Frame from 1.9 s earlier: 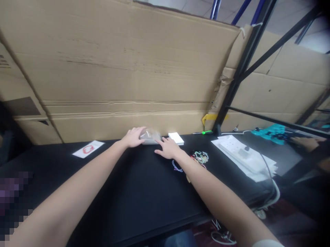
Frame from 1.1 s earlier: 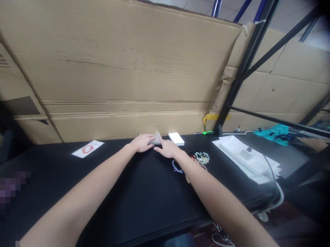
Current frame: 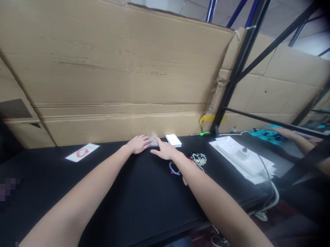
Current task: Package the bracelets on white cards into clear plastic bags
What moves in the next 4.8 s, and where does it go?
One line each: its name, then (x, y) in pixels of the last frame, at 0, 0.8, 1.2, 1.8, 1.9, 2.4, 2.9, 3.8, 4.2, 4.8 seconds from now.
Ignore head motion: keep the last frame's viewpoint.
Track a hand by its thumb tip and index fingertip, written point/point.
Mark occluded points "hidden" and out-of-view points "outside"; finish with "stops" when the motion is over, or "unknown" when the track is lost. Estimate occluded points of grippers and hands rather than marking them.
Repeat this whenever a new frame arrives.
clear plastic bag: (82, 152) (82, 152) (84, 151) (132, 146) (141, 151) (143, 156) (145, 155) (145, 154) stops
white card: (82, 152) (82, 152) (86, 150) (131, 146) (141, 150) (144, 156) (146, 155) (146, 154) (146, 154) (173, 135)
orange cord bracelet: (82, 152) (82, 152) (102, 150) (126, 147) (137, 151) (139, 154) (141, 157) hidden hidden hidden
left hand: (150, 146)/(153, 141) (142, 137)/(144, 131) (94, 152)/(88, 145) (131, 157)/(134, 136) (140, 160)/(144, 137) (146, 165)/(145, 142) (148, 162)/(143, 139) (145, 162)/(145, 142) (144, 163)/(147, 149) (144, 160)/(143, 146)
right hand: (152, 152)/(155, 138) (152, 152)/(156, 136) (159, 148)/(162, 136) (151, 158)/(148, 146) (149, 159)/(146, 150) (152, 157)/(153, 160) (155, 150)/(156, 154) (152, 149)/(152, 152) (151, 154)/(149, 155) (175, 130)/(173, 130)

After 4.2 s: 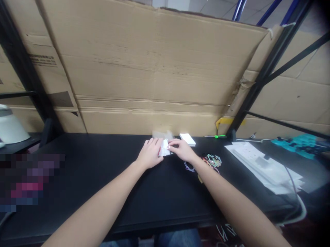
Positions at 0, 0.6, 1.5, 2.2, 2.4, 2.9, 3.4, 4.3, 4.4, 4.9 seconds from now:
clear plastic bag: (164, 148) (164, 145) (164, 146) (165, 148) (166, 150) (167, 140) (168, 141) (166, 131) (166, 131) (170, 136)
white card: (165, 148) (189, 133) (184, 137) (187, 138) stops
orange cord bracelet: hidden hidden hidden hidden hidden hidden (167, 142) (189, 156) hidden hidden
left hand: (161, 156)/(165, 143) (161, 153)/(160, 141) (161, 154)/(161, 142) (162, 156)/(162, 143) (162, 157)/(165, 144) (156, 143)/(171, 134) (157, 146)/(171, 133) (158, 135)/(160, 124) (160, 137)/(162, 126) (163, 140)/(164, 136)
right hand: (168, 148)/(167, 148) (191, 128)/(189, 128) (181, 140)/(190, 133) (176, 139)/(175, 141) (173, 160)/(167, 153) (171, 156)/(164, 141) (173, 140)/(170, 145) (178, 146)/(177, 140) (171, 149)/(170, 140) (169, 146)/(171, 139)

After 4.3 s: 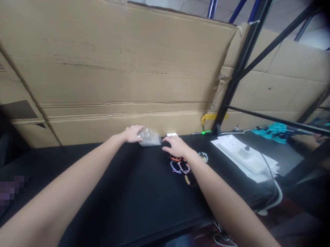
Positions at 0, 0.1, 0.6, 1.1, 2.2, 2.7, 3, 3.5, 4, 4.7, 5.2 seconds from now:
clear plastic bag: (148, 134) (149, 135) (152, 139) (154, 139) hidden hidden hidden hidden hidden hidden (145, 135)
left hand: (142, 139)/(145, 127) (145, 141)/(147, 129) (148, 144)/(150, 139) (152, 146)/(155, 140) (145, 167)/(143, 158) (144, 167)/(144, 158) (142, 165)/(143, 158) (142, 165)/(144, 159) (140, 158)/(141, 150) (138, 149)/(142, 139) (138, 148)/(141, 136)
right hand: (164, 149)/(163, 142) (157, 152)/(156, 142) (155, 149)/(157, 141) (154, 148)/(156, 140) (158, 162)/(157, 155) (158, 161)/(157, 155) (159, 162)/(156, 155) (159, 161)/(156, 152) (159, 162)/(157, 155) (159, 162)/(157, 156) (159, 157)/(159, 154)

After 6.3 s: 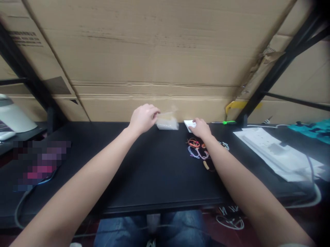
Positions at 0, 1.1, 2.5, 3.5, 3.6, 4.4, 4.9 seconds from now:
clear plastic bag: (166, 114) (165, 144) (167, 144) (163, 142) stops
white card: (190, 124) (191, 123) (181, 139) (172, 138) (170, 138) (162, 138) (159, 140)
left hand: (155, 116)/(159, 115) (164, 143)/(165, 140) (160, 147)/(168, 146) (165, 152)/(166, 139) (165, 152)/(164, 132) (165, 148)/(168, 131) (166, 148)/(168, 131)
right hand: (189, 126)/(193, 122) (190, 126)/(194, 122) (186, 132)/(188, 134) (179, 133)/(181, 137) (178, 134)/(180, 137) (171, 136)/(173, 136) (168, 137)/(170, 144)

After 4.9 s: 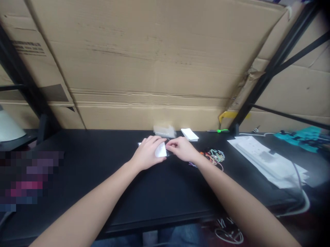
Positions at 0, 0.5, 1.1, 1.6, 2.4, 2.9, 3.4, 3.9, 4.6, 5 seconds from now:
clear plastic bag: (161, 150) (162, 149) (166, 148) (166, 147) (163, 145) (161, 145) (165, 151) (166, 153) (154, 139) (164, 147)
white card: (160, 150) (162, 149) (162, 150) (162, 149) (159, 146) (158, 145) (161, 151) (164, 154) (154, 139) (163, 147)
lavender cord bracelet with dark charm: (192, 164) (192, 164) (192, 164) (184, 150) (174, 161) (176, 159) (180, 154) (171, 154) (152, 140) (163, 148)
left hand: (165, 157)/(167, 140) (166, 156)/(168, 140) (167, 158)/(169, 140) (167, 157)/(168, 139) (163, 153)/(164, 137) (162, 152)/(163, 136) (164, 159)/(169, 141) (170, 160)/(173, 143) (161, 143)/(150, 127) (169, 155)/(166, 134)
right hand: (168, 146)/(170, 153) (168, 147)/(170, 152) (192, 155)/(188, 153) (187, 147)/(187, 148) (180, 168)/(179, 164) (174, 163)/(172, 159) (175, 149)/(173, 148) (169, 152)/(171, 150) (189, 137)/(189, 138) (173, 158)/(169, 148)

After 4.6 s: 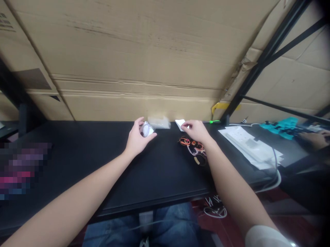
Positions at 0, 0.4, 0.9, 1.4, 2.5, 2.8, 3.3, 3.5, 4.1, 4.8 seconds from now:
clear plastic bag: (148, 129) (158, 137) (156, 131) (159, 137) (161, 139) (158, 140) (159, 150) (158, 149) (162, 147) (160, 148)
white card: (147, 130) (157, 137) (153, 133) (156, 138) (157, 140) (157, 140) (159, 150) (158, 150) (162, 147) (160, 148)
lavender cord bracelet with dark charm: (146, 130) (156, 137) (150, 134) hidden hidden hidden (160, 149) (159, 149) (162, 146) (161, 146)
left hand: (154, 133)/(144, 118) (162, 144)/(159, 124) (159, 140)/(154, 121) (160, 146)/(160, 127) (162, 149)/(163, 129) (164, 148)/(164, 129) (158, 135)/(158, 135) (157, 135)/(158, 134) (156, 134)/(155, 137) (160, 138)/(160, 139)
right hand: (183, 127)/(182, 128) (167, 146)/(163, 137) (179, 131)/(175, 128) (185, 140)/(184, 140) (185, 128)/(185, 130) (162, 145)/(162, 143) (164, 137)/(163, 129) (164, 137)/(162, 134) (170, 137)/(161, 137) (162, 140)/(167, 143)

